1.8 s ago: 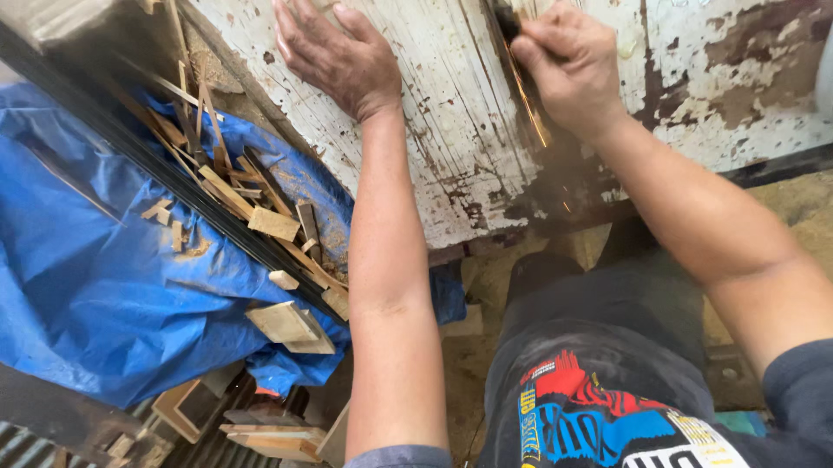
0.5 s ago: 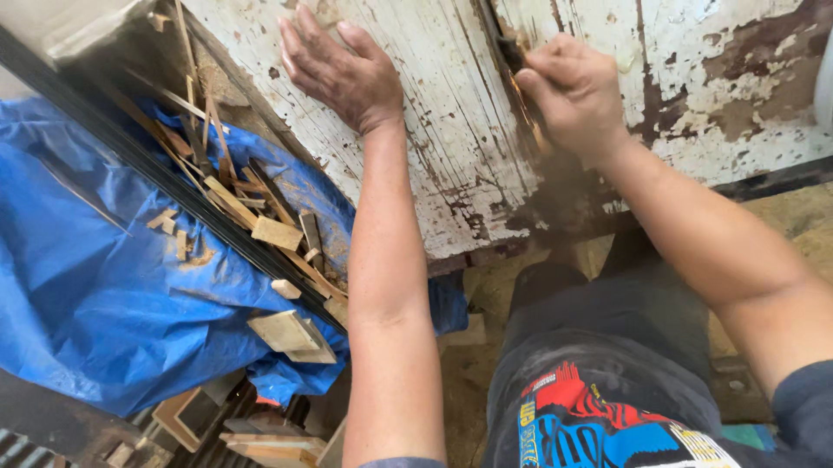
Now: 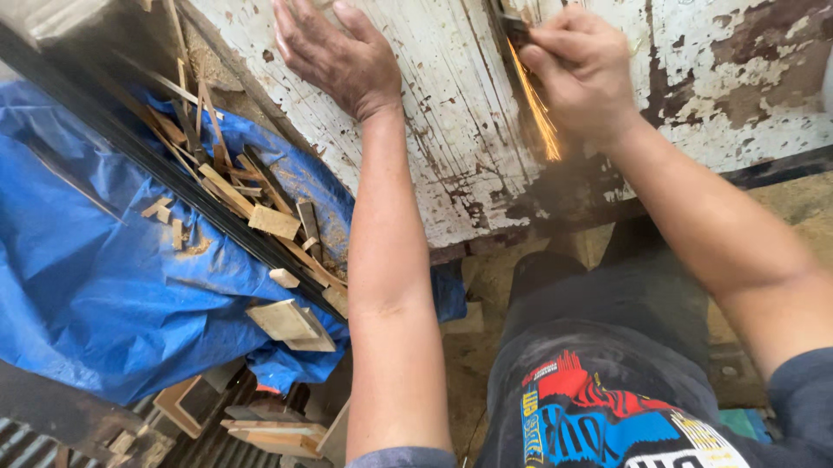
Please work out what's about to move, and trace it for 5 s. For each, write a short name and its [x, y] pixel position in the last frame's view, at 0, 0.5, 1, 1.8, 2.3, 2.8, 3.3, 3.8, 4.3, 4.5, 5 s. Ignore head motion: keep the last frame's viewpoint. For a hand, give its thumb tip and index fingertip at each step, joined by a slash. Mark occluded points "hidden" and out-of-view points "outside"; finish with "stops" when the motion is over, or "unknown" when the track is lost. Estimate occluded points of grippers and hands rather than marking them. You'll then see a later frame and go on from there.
metal planer blade in slotted holder: [517, 29] hidden hidden hidden [650, 428] outside outside outside [668, 434] [674, 394] [664, 216]
left hand: [338, 1]/outside [333, 21]/[293, 0] outside [613, 326]/[595, 293] [616, 433]/[615, 417] outside outside outside [637, 458]/[636, 435] [647, 421]/[647, 399] [645, 272]/[636, 247]
right hand: [546, 44]/[542, 34] outside [827, 46]/[827, 35] outside [684, 456]/[663, 428] outside outside outside [677, 442]/[668, 424] [684, 401]/[676, 384] [679, 227]/[665, 218]

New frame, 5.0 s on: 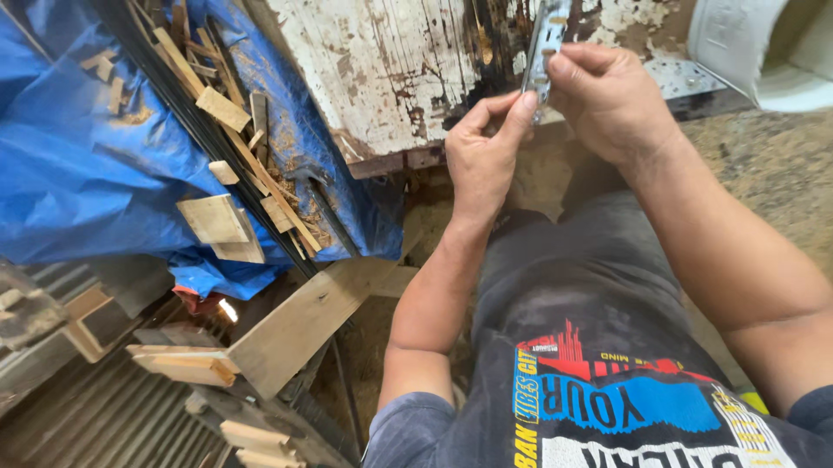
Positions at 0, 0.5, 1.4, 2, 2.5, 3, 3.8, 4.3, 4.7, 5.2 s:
metal planer blade in slotted holder: [545, 52] outside outside outside outside outside outside outside outside outside
left hand: [530, 102]/[528, 91] outside outside outside outside outside outside outside outside outside
right hand: [559, 65]/[550, 61] outside outside outside outside outside outside outside outside outside

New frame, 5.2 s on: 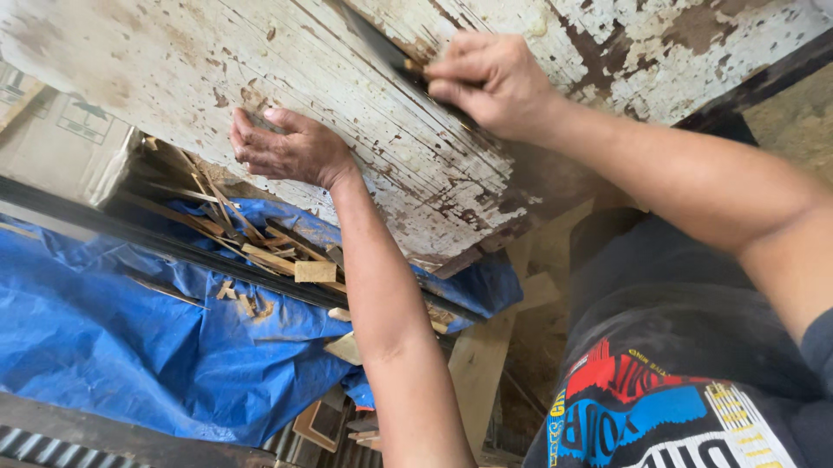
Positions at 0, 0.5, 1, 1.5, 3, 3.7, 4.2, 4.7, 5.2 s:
metal planer blade in slotted holder: [416, 74] [398, 58] [401, 57] [414, 79] [408, 68] [438, 27] hidden hidden hidden
left hand: [264, 110]/[235, 109] [268, 109]/[239, 108] [270, 112]/[240, 111] [271, 111]/[240, 111] [264, 107]/[234, 108] [258, 109]/[230, 109] [377, 176]/[384, 163] [524, 290]/[528, 277] [516, 307]/[518, 292]
right hand: [427, 83]/[419, 68] [423, 82]/[416, 66] [419, 80]/[412, 68] [424, 81]/[419, 70] [420, 77]/[418, 67] [430, 22]/[431, 5] outside outside outside

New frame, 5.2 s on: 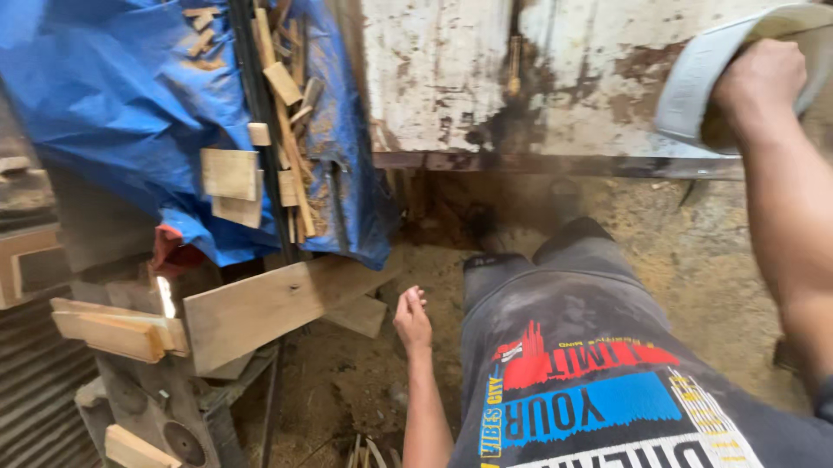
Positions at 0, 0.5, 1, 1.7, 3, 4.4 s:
metal planer blade in slotted holder: hidden [551, 203] [468, 320] [474, 354] [484, 354] [481, 350]
left hand: [412, 287]/[419, 281] [546, 233]/[533, 207] [460, 348]/[449, 334] [457, 376]/[455, 364] [463, 377]/[470, 366] [469, 377]/[468, 350]
right hand: [733, 74]/[747, 74] [571, 203]/[567, 202] [484, 324]/[474, 318] [498, 349]/[477, 321] [511, 355]/[497, 344] [510, 340]/[498, 331]

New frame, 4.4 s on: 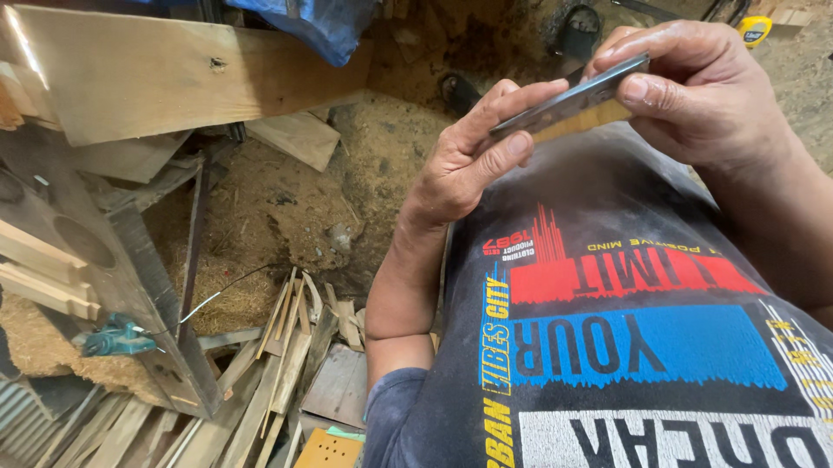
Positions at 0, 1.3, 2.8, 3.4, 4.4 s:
metal planer blade in slotted holder: [570, 101] [582, 58] [538, 34] [515, 2] outside
left hand: [531, 145]/[549, 98] [553, 148]/[583, 94] [473, 66]/[480, 51] [513, 46]/[511, 21] outside
right hand: [628, 90]/[618, 68] [620, 108]/[560, 8] [586, 30]/[597, 25] [570, 24]/[566, 13] outside

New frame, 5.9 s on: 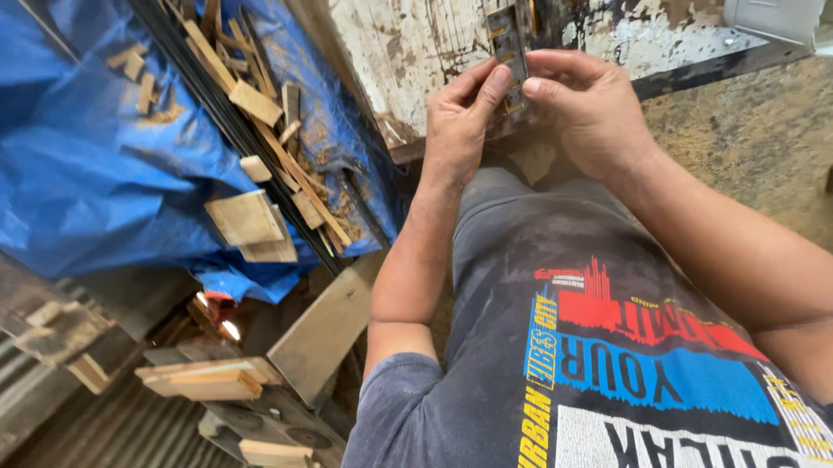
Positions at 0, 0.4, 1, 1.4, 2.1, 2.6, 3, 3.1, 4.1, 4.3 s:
metal planer blade in slotted holder: [509, 58] [516, 48] [532, 54] outside outside outside outside outside outside outside
left hand: [501, 79]/[508, 62] [506, 68]/[513, 50] [515, 61]/[527, 58] outside outside outside outside outside outside outside
right hand: [532, 90]/[527, 66] [538, 78]/[535, 53] [549, 73]/[548, 48] [693, 190]/[687, 181] [722, 277]/[728, 275] [723, 296]/[721, 286] [742, 293]/[739, 285] [741, 293]/[738, 285] outside outside

